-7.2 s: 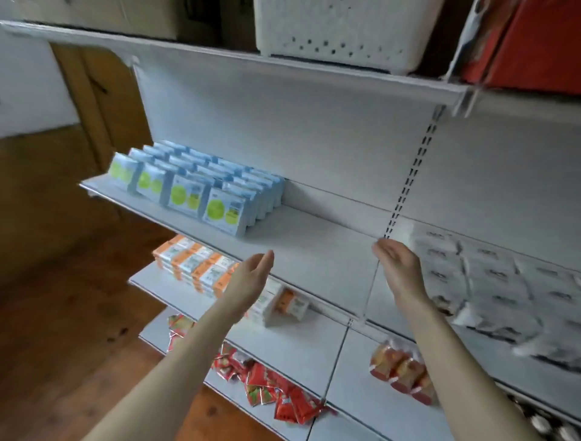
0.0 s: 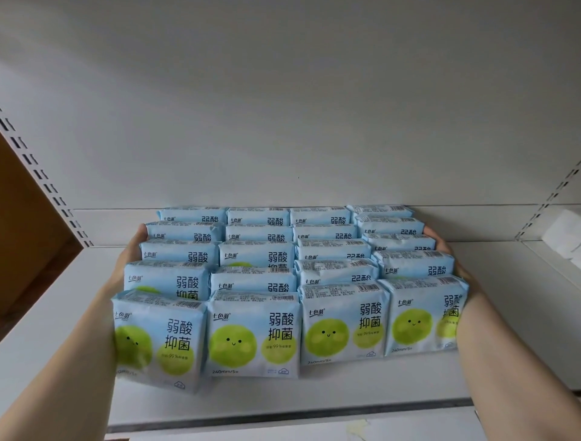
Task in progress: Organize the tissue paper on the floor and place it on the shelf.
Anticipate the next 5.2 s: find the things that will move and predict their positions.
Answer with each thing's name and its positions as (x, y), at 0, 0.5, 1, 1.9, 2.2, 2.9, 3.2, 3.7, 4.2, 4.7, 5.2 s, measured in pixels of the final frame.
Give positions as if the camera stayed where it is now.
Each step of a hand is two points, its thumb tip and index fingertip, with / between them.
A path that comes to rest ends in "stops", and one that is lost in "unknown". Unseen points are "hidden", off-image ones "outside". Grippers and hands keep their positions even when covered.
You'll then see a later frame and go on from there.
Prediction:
light blue tissue pack with green smiley: hidden (155, 339) (155, 339) (164, 328) (161, 327) (153, 335) (153, 335) (153, 335) (153, 335) (157, 332) (154, 336)
light blue tissue pack with green smiley: hidden (254, 332) (254, 332) (254, 332) (254, 332) (254, 332) (254, 332) (259, 325) (262, 320) stops
light blue tissue pack with green smiley: hidden (429, 316) (429, 316) (429, 316) (429, 316) (426, 310) (427, 304) (438, 310) stops

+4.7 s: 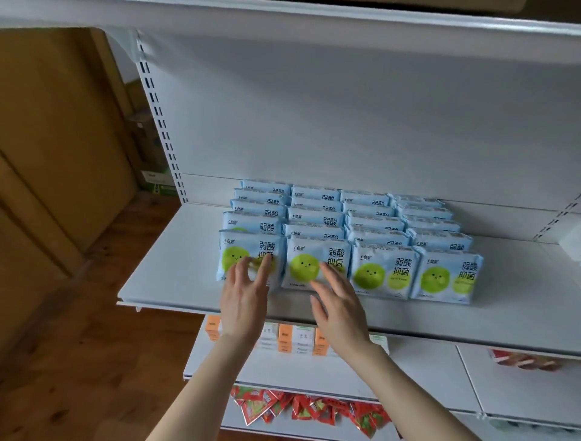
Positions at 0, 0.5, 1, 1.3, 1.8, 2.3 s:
left hand: (260, 306)/(265, 261) (265, 290)/(239, 249) (258, 261)/(237, 248) (259, 267)/(237, 248) (265, 268)/(236, 242) (266, 268)/(238, 243)
right hand: (315, 292)/(311, 284) (313, 291)/(309, 278) (310, 294)/(317, 258) (351, 273)/(359, 255) (419, 280)/(456, 268) (415, 280)/(450, 264)

